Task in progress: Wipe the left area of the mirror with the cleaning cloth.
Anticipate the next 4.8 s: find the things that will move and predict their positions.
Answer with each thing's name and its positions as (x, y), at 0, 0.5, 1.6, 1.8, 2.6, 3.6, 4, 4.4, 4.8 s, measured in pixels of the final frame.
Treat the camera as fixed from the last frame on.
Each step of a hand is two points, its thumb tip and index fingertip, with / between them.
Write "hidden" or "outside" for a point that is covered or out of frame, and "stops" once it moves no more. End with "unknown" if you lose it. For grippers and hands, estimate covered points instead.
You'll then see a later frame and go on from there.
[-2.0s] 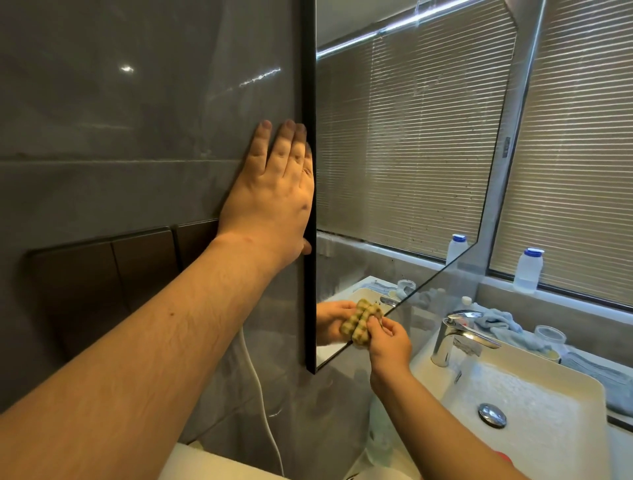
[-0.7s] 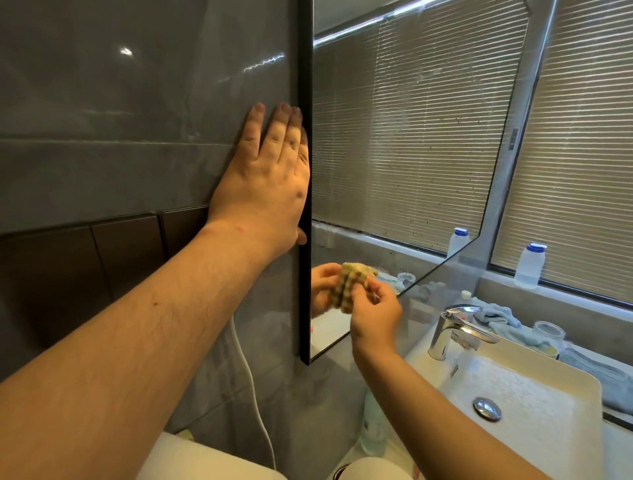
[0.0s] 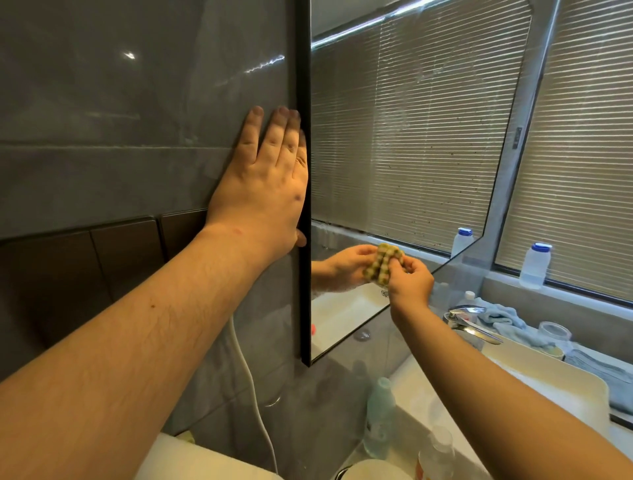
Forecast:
yellow checkered cleaning cloth: (387, 264) (372, 295) (390, 268) (389, 267) (340, 283) (362, 259) (332, 254) (330, 161) (327, 204)
left hand: (314, 229)/(302, 122) (317, 223)/(300, 122) (355, 246)/(391, 243) (341, 249)/(374, 241) (286, 244)/(289, 182) (307, 228)/(300, 135) (312, 210)/(301, 94) (311, 205)/(301, 97) (304, 149)/(296, 1)
right hand: (393, 259)/(395, 257) (379, 294)/(380, 268) (418, 241)/(378, 248) (405, 256)/(382, 250) (332, 289)/(344, 300) (359, 256)/(369, 249) (328, 266)/(331, 251) (328, 166)/(334, 154) (324, 219)/(328, 197)

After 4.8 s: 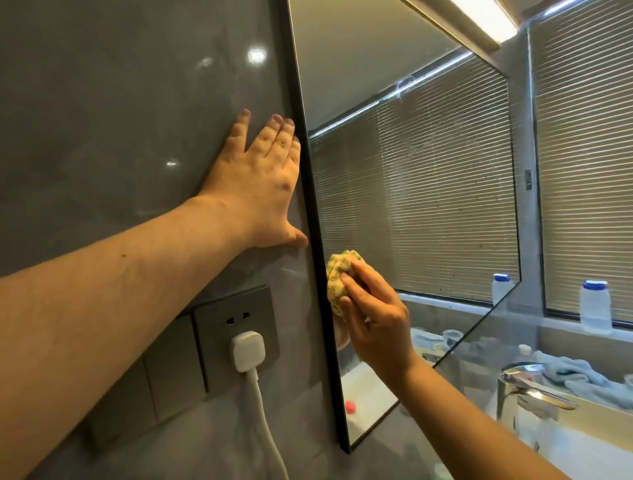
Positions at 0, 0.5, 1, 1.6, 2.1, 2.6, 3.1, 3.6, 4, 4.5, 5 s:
yellow checkered cleaning cloth: (342, 276) (325, 168) (326, 183) (321, 109) (302, 36) outside outside (332, 16) (319, 17) outside outside
left hand: (314, 232)/(294, 126) (314, 215)/(292, 125) (309, 175)/(283, 73) (296, 133)/(272, 31) (292, 70)/outside (299, 60)/outside (298, 77)/outside (302, 103)/outside (302, 103)/outside (305, 104)/outside (305, 104)/outside
right hand: (342, 291)/(342, 270) (328, 179)/(334, 154) (329, 202)/(333, 174) (327, 129)/(331, 99) (304, 51)/(307, 24) outside outside (331, 32)/(329, 3) (323, 31)/outside outside outside

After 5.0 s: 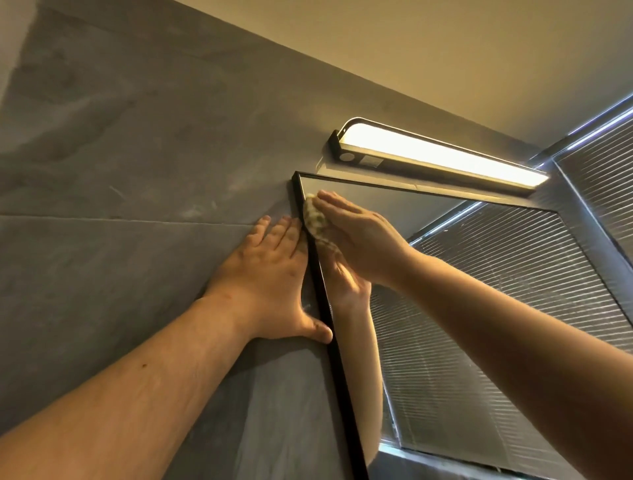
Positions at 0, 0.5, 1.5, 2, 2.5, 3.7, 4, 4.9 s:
yellow checkered cleaning cloth: (316, 218) (328, 257) (423, 223) (356, 256) (458, 260) (467, 275) (422, 275) (413, 281)
left hand: (338, 333)/(311, 219) (338, 330)/(308, 222) (344, 337)/(308, 228) stops
right hand: (322, 230)/(316, 200) (336, 279)/(330, 233) (430, 224)/(420, 222) (367, 269)/(364, 236) (465, 260)/(452, 260) (474, 279)/(462, 277) (431, 286)/(418, 265) (414, 278)/(408, 269)

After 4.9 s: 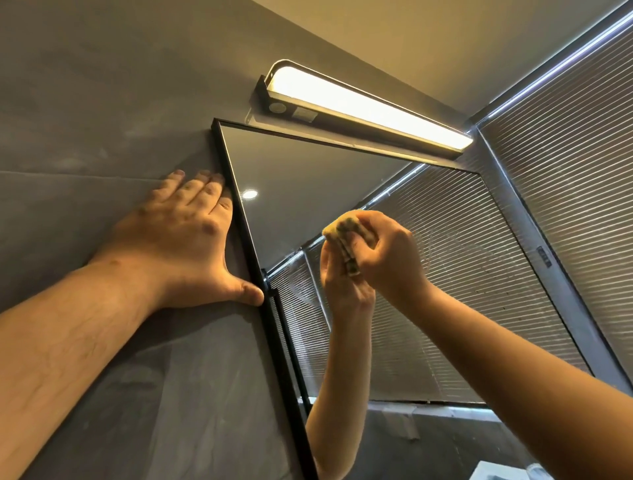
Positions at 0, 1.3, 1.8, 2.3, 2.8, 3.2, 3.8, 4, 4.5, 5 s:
yellow checkered cleaning cloth: (350, 236) (282, 263) (241, 160) (318, 159) (236, 136) (357, 168) (296, 141) (293, 138) (279, 134) (405, 188)
right hand: (351, 233)/(344, 224) (292, 274)/(283, 246) (247, 157)/(239, 142) (325, 149)/(324, 170) (244, 139)/(238, 121) (358, 157)/(357, 170) (297, 148)/(289, 127) (294, 146)/(285, 125) (285, 142)/(277, 121) (407, 188)/(408, 192)

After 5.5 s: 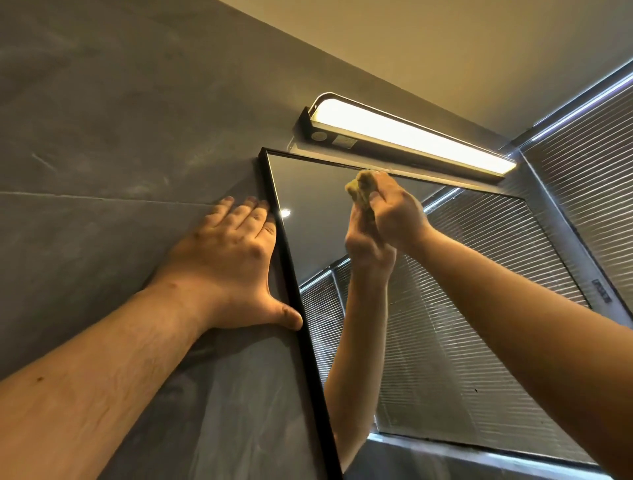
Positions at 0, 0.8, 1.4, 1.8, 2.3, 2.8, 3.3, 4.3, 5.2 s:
yellow checkered cleaning cloth: (366, 189) (444, 243) (380, 241) (367, 240) (398, 252) (341, 259) (452, 287) (400, 309) (315, 249)
left hand: (311, 323)/(277, 206) (312, 325)/(276, 208) (310, 322)/(276, 207) (308, 318)/(278, 206) (309, 319)/(277, 208) (312, 320)/(279, 209) (311, 323)/(275, 215) (313, 341)/(276, 237) (313, 342)/(279, 241)
right hand: (373, 192)/(361, 180) (449, 240)/(440, 241) (385, 244)/(372, 225) (366, 247)/(366, 238) (402, 226)/(411, 250) (336, 246)/(347, 245) (454, 263)/(464, 279) (401, 294)/(415, 303) (311, 252)/(315, 240)

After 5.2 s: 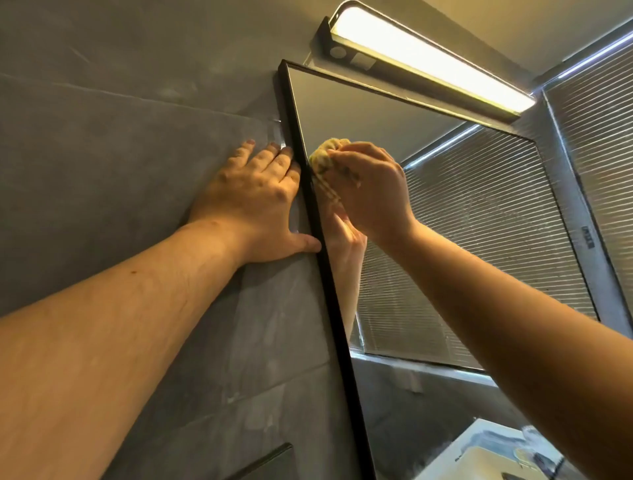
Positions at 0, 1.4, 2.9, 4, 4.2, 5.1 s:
yellow checkered cleaning cloth: (331, 164) (443, 239) (431, 294) (446, 326) (433, 332) (416, 376)
left hand: (328, 240)/(297, 156) (342, 270)/(299, 175) (371, 282)/(374, 267) (404, 331)/(424, 316) (330, 336)/(286, 234) (347, 361)/(308, 256)
right hand: (327, 166)/(331, 156) (444, 245)/(444, 230) (434, 305)/(433, 284) (450, 339)/(445, 322) (443, 350)/(435, 327) (418, 396)/(417, 362)

